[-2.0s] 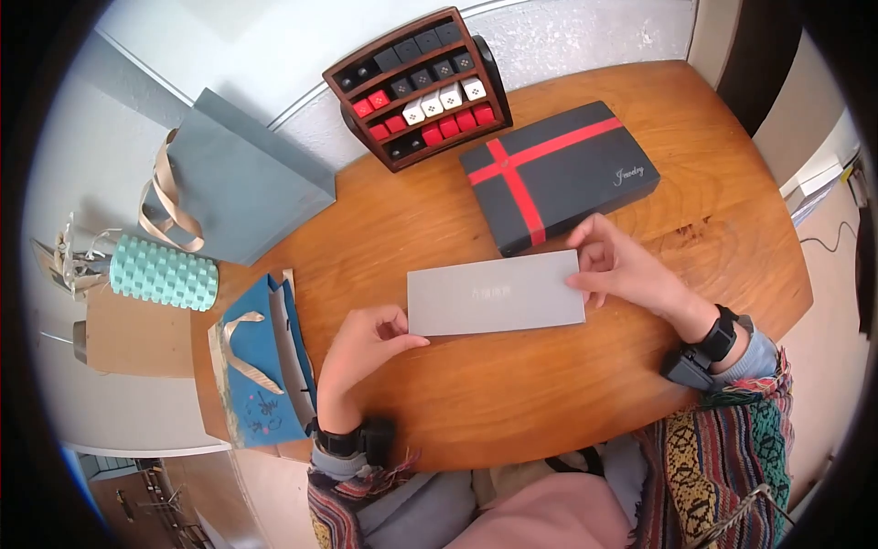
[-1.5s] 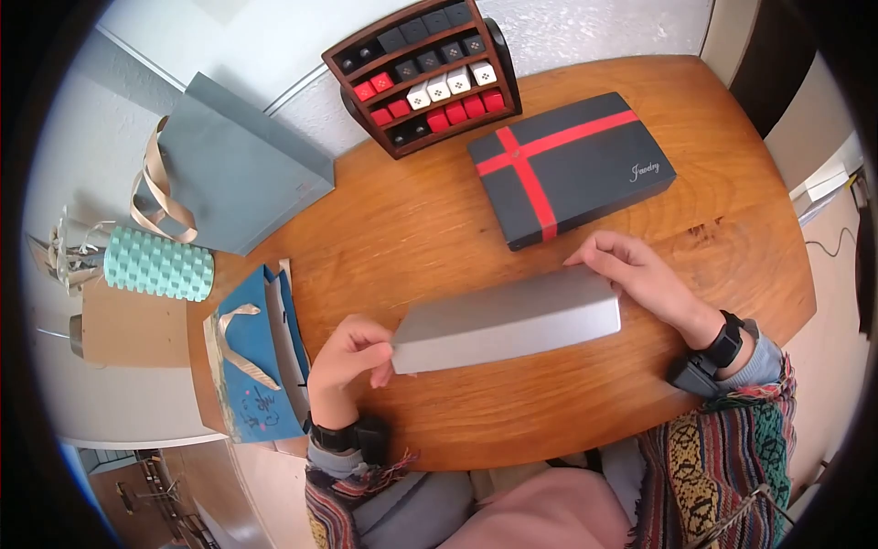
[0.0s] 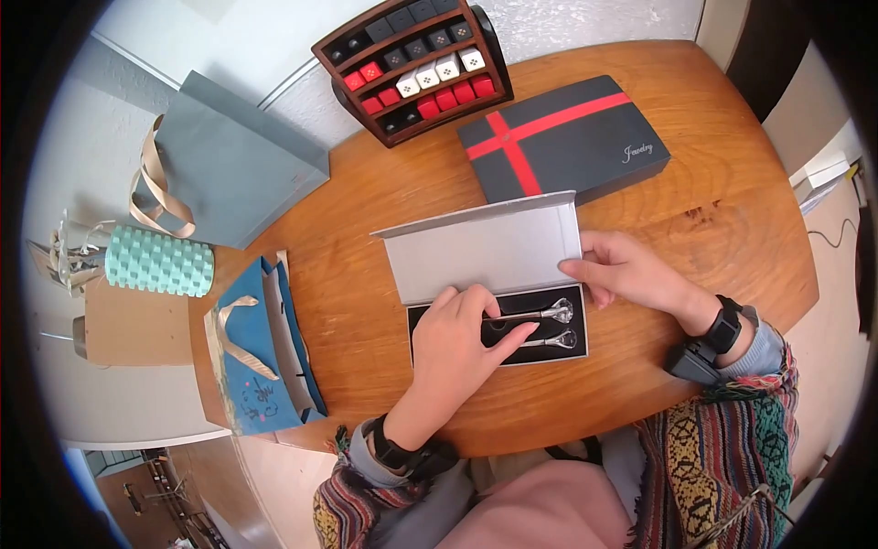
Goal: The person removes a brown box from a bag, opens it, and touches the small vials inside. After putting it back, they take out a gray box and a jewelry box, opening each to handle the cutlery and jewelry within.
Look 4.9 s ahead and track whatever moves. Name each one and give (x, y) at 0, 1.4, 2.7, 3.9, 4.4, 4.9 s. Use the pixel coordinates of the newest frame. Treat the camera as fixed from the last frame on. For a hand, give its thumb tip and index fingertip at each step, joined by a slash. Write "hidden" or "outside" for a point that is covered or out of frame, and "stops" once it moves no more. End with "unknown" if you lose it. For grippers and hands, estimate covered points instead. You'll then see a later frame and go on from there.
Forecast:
silver spoon with crystal end: (510, 317) (463, 376) (351, 276) (356, 279) (328, 273) (420, 342)
silver fork with crystal end: (521, 344) (447, 398) (345, 285) (349, 283) (319, 283) (401, 354)
left hand: (524, 326)/(489, 321) (501, 385)/(459, 376) (358, 275)/(351, 274) (366, 280)/(349, 283) (331, 262)/(321, 262) (448, 329)/(421, 318)
right hand: (562, 263)/(553, 271) (566, 252)/(560, 266) (566, 249)/(567, 268) (566, 249)/(567, 269) (566, 249)/(569, 268) (570, 239)/(584, 259)

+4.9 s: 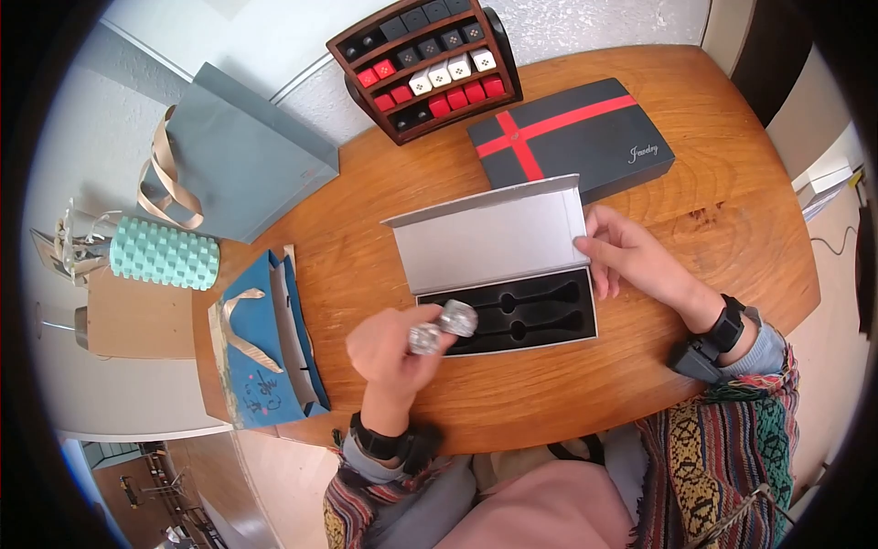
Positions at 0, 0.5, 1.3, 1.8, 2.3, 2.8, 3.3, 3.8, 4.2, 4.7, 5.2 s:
silver spoon with crystal end: (428, 334) (492, 333) (501, 308) (503, 299) (505, 298) (506, 299) (528, 338) (514, 314) (516, 311) (512, 311) (509, 314)
silver fork with crystal end: (409, 346) (468, 342) (513, 316) (520, 312) (522, 312) (514, 314) (513, 321) (514, 318) (518, 321) stops
left hand: (456, 322)/(430, 310) (525, 334)/(521, 315) (500, 321)/(498, 299) (448, 320)/(442, 296) (456, 322)/(460, 307) (436, 319)/(447, 310) (429, 313)/(439, 308) (430, 311)/(440, 306) (434, 311)/(444, 306) stops
right hand: (577, 236)/(590, 256) (574, 328)/(549, 305) (569, 313)/(556, 290) (568, 300)/(561, 283) (570, 295)/(564, 280) (571, 308)/(560, 288) (574, 309)/(564, 294) (572, 308)/(569, 288) (571, 306)/(549, 292) (573, 278)/(549, 267) (576, 265)/(554, 268)

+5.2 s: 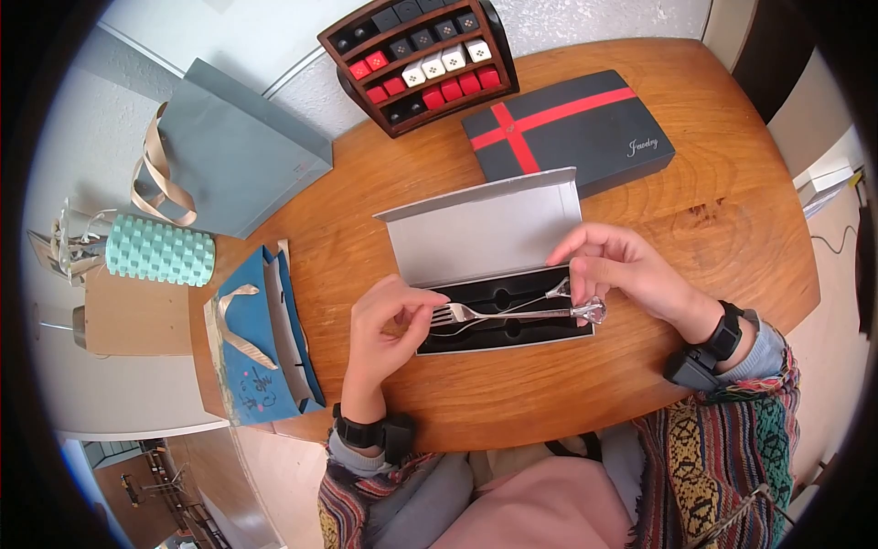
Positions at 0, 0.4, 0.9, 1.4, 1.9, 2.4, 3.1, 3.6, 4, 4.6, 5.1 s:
silver spoon with crystal end: (505, 310) (505, 310) (505, 310) (501, 310) (496, 312) (499, 328) (496, 328) (494, 328) (494, 327) (497, 327) (501, 327)
silver fork with crystal end: (517, 314) (515, 307) (521, 271) (511, 274) (510, 270) (509, 271) (509, 270) (509, 271) (510, 276) (522, 268) (522, 270)
left hand: (427, 305)/(441, 300) (426, 298)/(438, 290) (406, 275)/(411, 265) (464, 341)/(463, 320) (442, 335)/(456, 325) (434, 342)/(450, 331) (449, 334)/(447, 321) (449, 331)/(435, 305) (452, 330)/(448, 303) (471, 340)/(488, 317) (479, 348)/(490, 331)
right hand: (573, 261)/(550, 264) (575, 275)/(554, 267) (584, 258)/(562, 227) (580, 258)/(562, 237) (581, 255)/(568, 236) (581, 251)/(568, 236) (582, 253)/(568, 238) (581, 250)/(567, 235) (581, 251)/(566, 236) (593, 227)/(577, 219) (593, 228)/(577, 220)

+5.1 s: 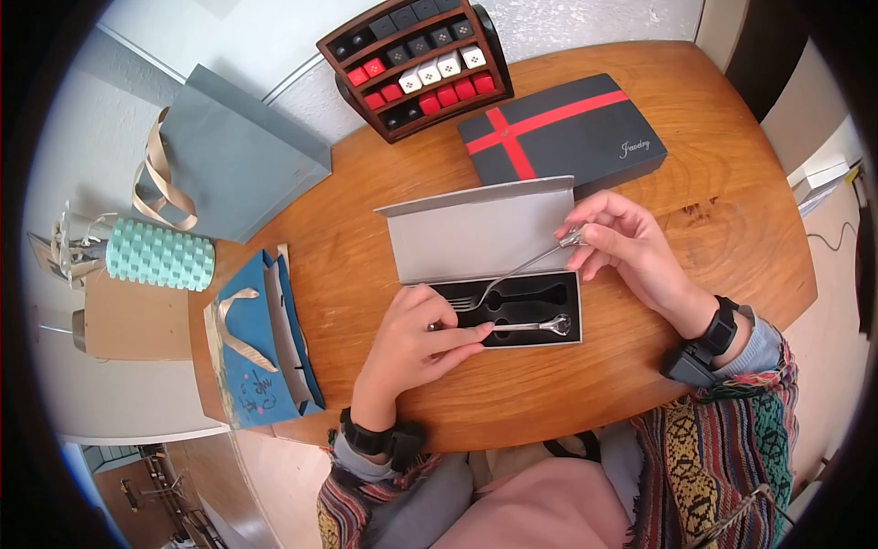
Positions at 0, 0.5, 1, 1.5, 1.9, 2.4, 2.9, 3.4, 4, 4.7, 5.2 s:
long gray hinged box: (487, 270) (487, 270) (487, 270) (487, 270) (493, 277) (490, 276) (489, 278) (488, 281) (489, 280) (493, 286) (496, 292)
silver spoon with crystal end: (498, 327) (493, 328) (494, 328) (496, 333) (496, 333) (496, 333) (496, 333) (496, 339) (482, 295) (493, 332) (529, 297)
silver fork with crystal end: (517, 270) (505, 279) (492, 292) (490, 299) (495, 308) (492, 307) (495, 306) (495, 309) (495, 309) (490, 333) (534, 261)
left hand: (476, 348)/(487, 331) (491, 345)/(497, 335) (488, 343)/(502, 329) (416, 284)/(376, 235) (441, 342)/(407, 248) (446, 338)/(410, 251) (440, 322)/(413, 255) (437, 323)/(416, 258) (426, 306)/(419, 261) (427, 303)/(422, 267) (427, 307)/(422, 275)
right hand: (585, 228)/(570, 221) (574, 246)/(560, 238) (557, 290)/(546, 278) (556, 289)/(547, 278) (558, 290)/(549, 279) (555, 326)/(524, 305) (555, 326)/(526, 298) (534, 331)/(529, 325) (518, 304)/(517, 290) (518, 329)/(526, 308) (525, 286)/(532, 267)

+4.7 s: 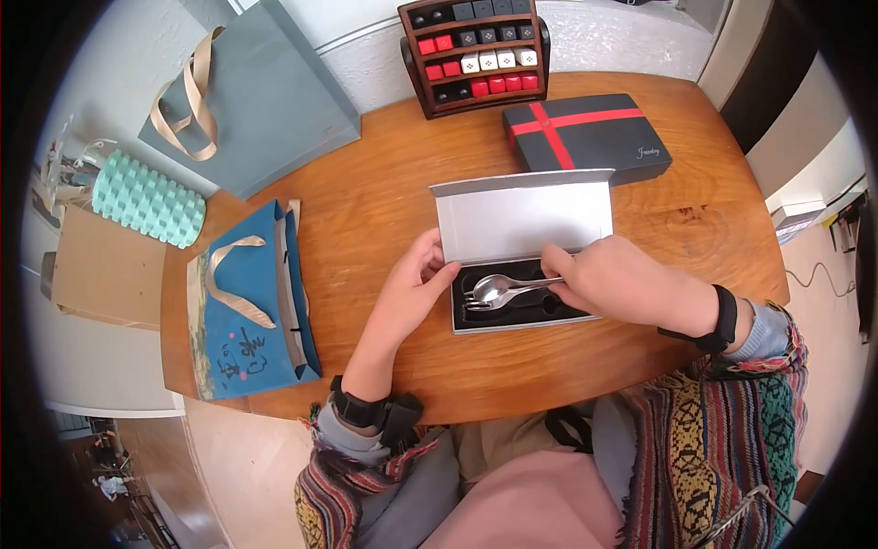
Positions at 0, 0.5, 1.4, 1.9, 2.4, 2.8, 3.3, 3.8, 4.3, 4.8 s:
long gray hinged box: (527, 253) (530, 257) (532, 263) (538, 265) stops
silver spoon with crystal end: (539, 283) (597, 230) (553, 320) (568, 311) (558, 313) (557, 302) (553, 289) (530, 285) (543, 288) (545, 291)
silver fork with crystal end: (530, 290) (594, 207) (539, 320) stops
left hand: (458, 265)/(455, 231) (458, 268)/(455, 238) (472, 281)/(463, 255) (491, 332)/(462, 235) (492, 334)/(465, 238) (488, 330)/(464, 237) (487, 312)/(470, 245) (480, 293)/(474, 251) stops
right hand: (556, 287)/(566, 266) (584, 229)/(590, 214) (558, 315)/(555, 302) (573, 318)/(580, 295) (560, 320)/(567, 307) (557, 319)/(567, 307) (558, 310)/(557, 285) (556, 282)/(545, 272) (624, 286)/(620, 281) (625, 306)/(619, 293)

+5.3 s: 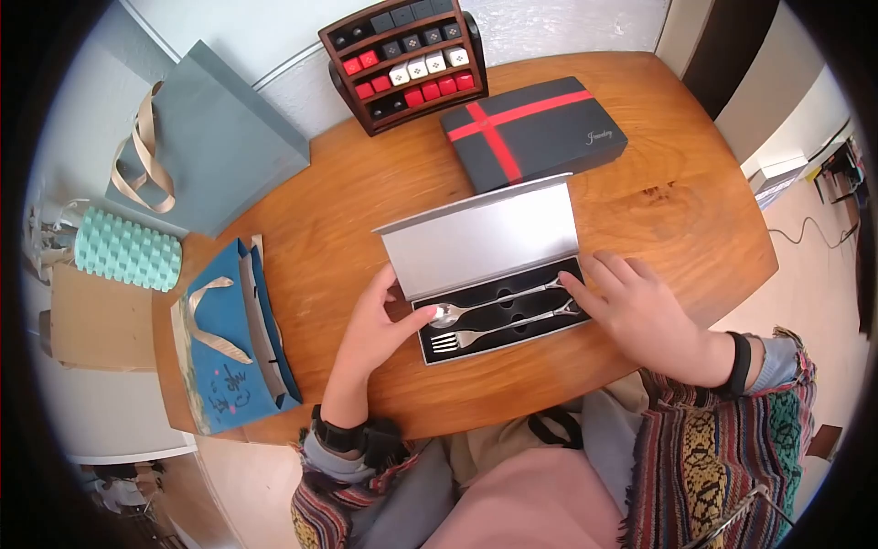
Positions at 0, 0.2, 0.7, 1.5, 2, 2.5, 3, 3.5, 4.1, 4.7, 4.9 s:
long gray hinged box: (490, 272) (501, 313) (490, 317) (298, 233) stops
black jewelry box lid with red ribbon: (532, 132) (532, 132) (532, 132) (533, 134) (509, 213) (455, 280) (613, 172) stops
black jewelry box base: (534, 144) (534, 144) (534, 144) (534, 147) (510, 225) (457, 291) (466, 297) stops
red fabric petal: hidden hidden hidden hidden hidden hidden (382, 285) (382, 285) (375, 288) (403, 293) (414, 280)
left hand: (431, 307)/(419, 264) (348, 302)/(403, 301) (457, 380)/(448, 300) (445, 212)/(419, 182) (426, 257)/(421, 241) (350, 367)/(349, 324) (329, 259)/(330, 217) (359, 240)/(368, 223) (363, 246)/(375, 231) stops
right hand: (603, 306)/(577, 276) (638, 261)/(631, 251) (666, 209)/(667, 206) (615, 113)/(611, 125) (597, 200)/(601, 210) (568, 281)/(570, 274) (693, 233)/(693, 201) (605, 288)/(576, 267) (417, 337)/(393, 286) (424, 300)/(411, 286) (429, 296)/(409, 277)

